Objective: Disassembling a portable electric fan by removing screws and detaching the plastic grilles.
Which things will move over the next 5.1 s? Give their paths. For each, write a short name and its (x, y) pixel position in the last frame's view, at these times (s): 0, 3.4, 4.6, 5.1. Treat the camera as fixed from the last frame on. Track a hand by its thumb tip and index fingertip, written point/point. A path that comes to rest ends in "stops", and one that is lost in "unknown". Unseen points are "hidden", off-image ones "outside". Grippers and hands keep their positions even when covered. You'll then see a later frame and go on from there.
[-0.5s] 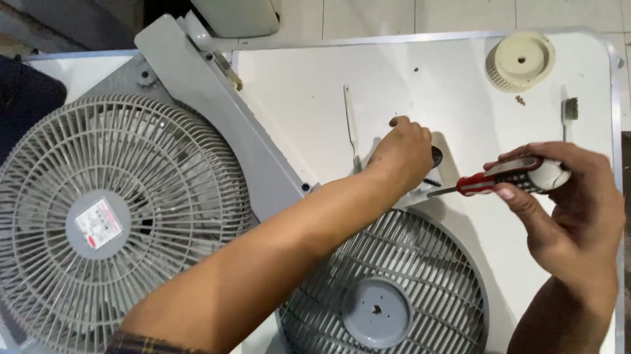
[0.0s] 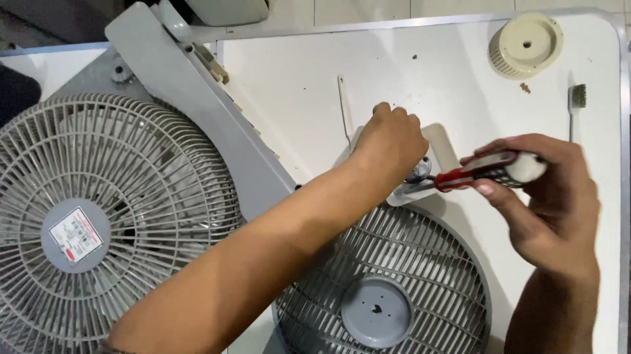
screwdriver with stars-and-stripes handle: (478, 173) (338, 177) (73, 147) outside
small metal screw: hidden (106, 253) outside outside
left hand: (392, 164)/(401, 154) (97, 269)/(107, 241) outside (2, 99)/(6, 76)
right hand: (476, 182)/(508, 145) (386, 201)/(379, 159) (64, 119)/(81, 131) outside

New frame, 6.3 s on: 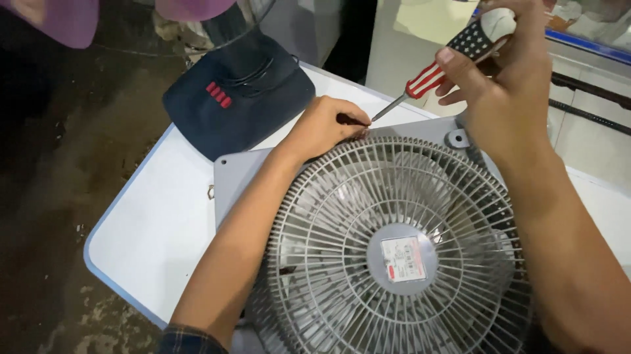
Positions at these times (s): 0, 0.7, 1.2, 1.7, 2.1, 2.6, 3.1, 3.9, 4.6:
screwdriver with stars-and-stripes handle: (440, 72) (446, 84) (454, 87) (466, 98) (468, 105) (464, 107) (475, 92) (472, 92) (421, 112)
left hand: (363, 128)/(369, 125) (359, 127)/(365, 122) (363, 126)/(368, 121) (360, 123)/(365, 118) (360, 133)/(370, 126) (368, 144)/(380, 138) (353, 145)/(358, 143) (361, 143)/(364, 139) (356, 138)/(358, 140)
right hand: (443, 51)/(481, 13) (463, 64)/(499, 49) (473, 69)/(510, 54) (489, 89)/(525, 62) (495, 101)/(534, 68) (497, 98)/(530, 68) (509, 74)/(538, 63) (504, 69)/(530, 67) (432, 102)/(461, 76)

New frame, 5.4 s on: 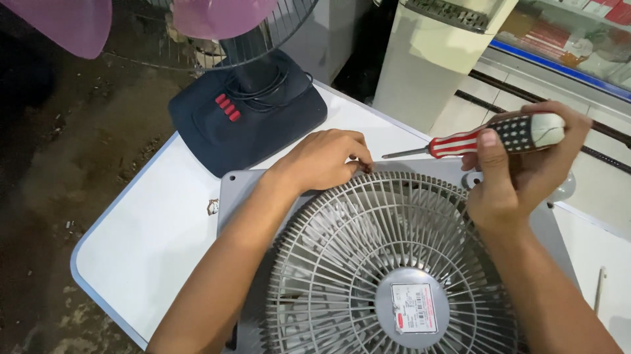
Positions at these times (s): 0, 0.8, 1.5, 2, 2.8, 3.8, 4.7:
screwdriver with stars-and-stripes handle: (465, 144) (395, 145) (387, 145) (391, 168) (386, 188) (374, 189) (365, 193)
gray plastic box fan: (411, 307) (411, 307) (412, 300) (418, 330) (421, 351) outside outside
left hand: (355, 166)/(370, 173) (366, 169)/(373, 165) (362, 158)/(360, 178) (356, 183)/(367, 200) (358, 191)/(365, 210) (371, 209)/(371, 204) (379, 207)/(371, 199)
right hand: (489, 130)/(525, 114) (377, 156)/(409, 120) (369, 155)/(400, 122) (371, 168)/(402, 139) (370, 187)/(401, 159) (385, 181)/(384, 148) (370, 187)/(365, 162)

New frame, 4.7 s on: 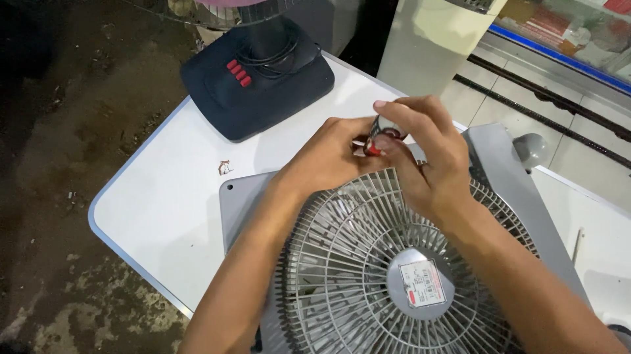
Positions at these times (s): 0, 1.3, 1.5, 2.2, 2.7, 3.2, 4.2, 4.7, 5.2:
left hand: (390, 157)/(383, 150) (356, 158)/(372, 154) (355, 158)/(370, 156) (353, 162)/(371, 157) (355, 163)/(371, 162) (355, 163)/(368, 155) (362, 157)/(371, 153) (361, 162)/(373, 153) (373, 167)/(369, 147)
right hand: (385, 132)/(382, 107) (375, 143)/(390, 111) (365, 145)/(386, 108) (374, 139)/(385, 99) (382, 135)/(378, 109) (368, 136)/(392, 99) (366, 148)/(389, 116) (380, 136)/(384, 108) (369, 137)/(373, 103)

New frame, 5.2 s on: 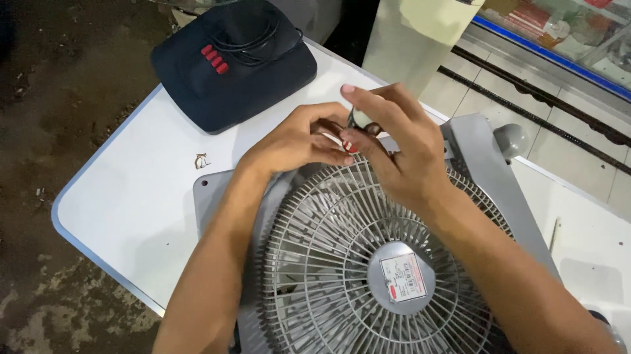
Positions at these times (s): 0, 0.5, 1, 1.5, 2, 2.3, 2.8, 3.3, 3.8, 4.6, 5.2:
screwdriver with stars-and-stripes handle: (357, 126) (358, 124) (366, 122) (361, 119) (361, 122) (368, 121) (390, 111) (409, 106) (381, 117) (358, 127) (360, 132)
left hand: (354, 159)/(350, 138) (364, 156)/(365, 136) (361, 152)/(350, 137) (362, 152)/(349, 144) (357, 155)/(351, 149) (362, 155)/(364, 142) (350, 149)/(361, 147) (344, 155)/(355, 148) (340, 148)/(352, 149) (341, 144)/(342, 152) (361, 149)/(349, 163)
right hand: (348, 127)/(351, 90) (357, 127)/(361, 94) (347, 129)/(360, 98) (353, 135)/(369, 93) (359, 134)/(357, 93) (360, 130)/(377, 81) (392, 114)/(412, 74) (422, 104)/(442, 66) (370, 124)/(396, 86) (338, 144)/(356, 106) (342, 146)/(358, 106)

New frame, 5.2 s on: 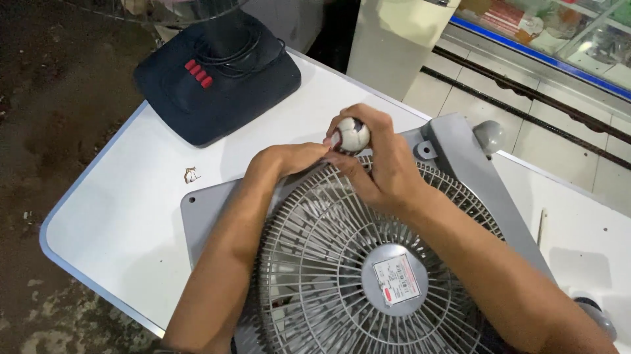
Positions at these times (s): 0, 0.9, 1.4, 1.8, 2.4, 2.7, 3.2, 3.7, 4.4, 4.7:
screwdriver with stars-and-stripes handle: (346, 138) (354, 135) (359, 139) (365, 139) (359, 144) (362, 144) (351, 148) (339, 134) (351, 129) (358, 125)
left hand: (349, 153)/(339, 167) (343, 164)/(333, 176) (339, 162)/(330, 175) (344, 159)/(334, 177) (339, 163)/(332, 178) (339, 165)/(329, 179) (342, 172)/(335, 183) (336, 171)/(333, 184) (328, 158)/(336, 156) (328, 160)/(339, 158)
right hand: (329, 153)/(342, 113) (338, 148)/(355, 110) (329, 139)/(353, 107) (340, 135)/(359, 116) (331, 141)/(354, 118) (333, 143)/(354, 120) (328, 155)/(346, 124) (346, 138)/(321, 107) (341, 136)/(349, 98) (338, 132)/(363, 99)

